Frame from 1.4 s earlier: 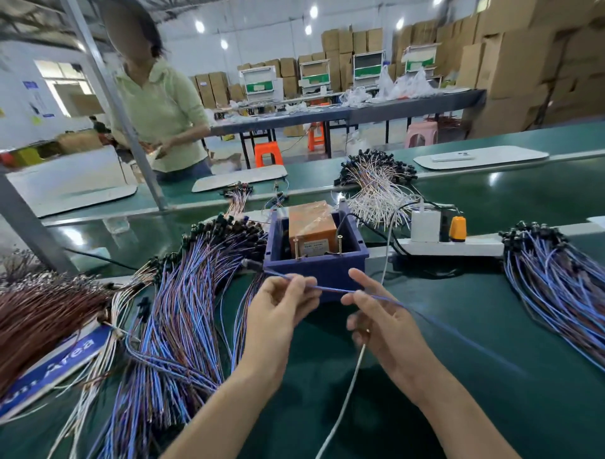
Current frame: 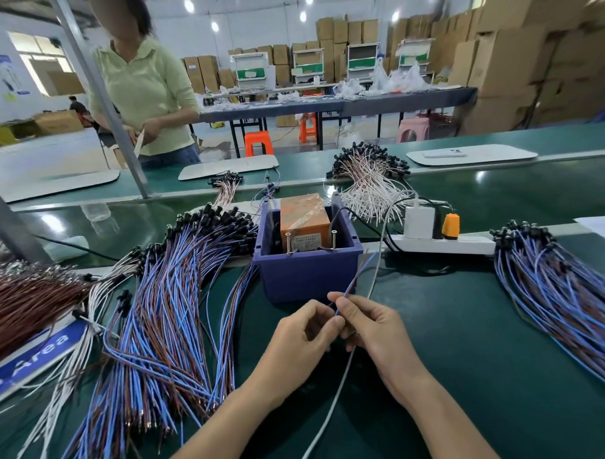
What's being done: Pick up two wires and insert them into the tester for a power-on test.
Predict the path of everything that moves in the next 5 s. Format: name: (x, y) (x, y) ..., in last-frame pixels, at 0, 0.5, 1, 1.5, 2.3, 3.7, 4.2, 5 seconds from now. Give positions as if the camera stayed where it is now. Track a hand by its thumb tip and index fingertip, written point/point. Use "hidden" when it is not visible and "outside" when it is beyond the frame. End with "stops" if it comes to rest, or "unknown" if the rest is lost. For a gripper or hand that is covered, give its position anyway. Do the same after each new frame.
blue and brown wire pair with indicator lamp: (340, 305) (343, 295) (320, 311) (314, 319) (314, 322) (315, 319) (341, 352) (475, 295)
left hand: (340, 318)/(340, 323) (332, 312)/(333, 320) (269, 279)/(277, 279) (230, 274)/(236, 267) (248, 288)/(255, 284) (244, 288)/(251, 285) (340, 260)/(341, 264) (431, 313)/(435, 324)
right hand: (337, 301)/(325, 294) (335, 302)/(324, 292) (372, 285)/(364, 268) (385, 282)/(376, 277) (374, 286)/(365, 281) (375, 286)/(365, 283) (392, 279)/(378, 274) (525, 250)/(505, 245)

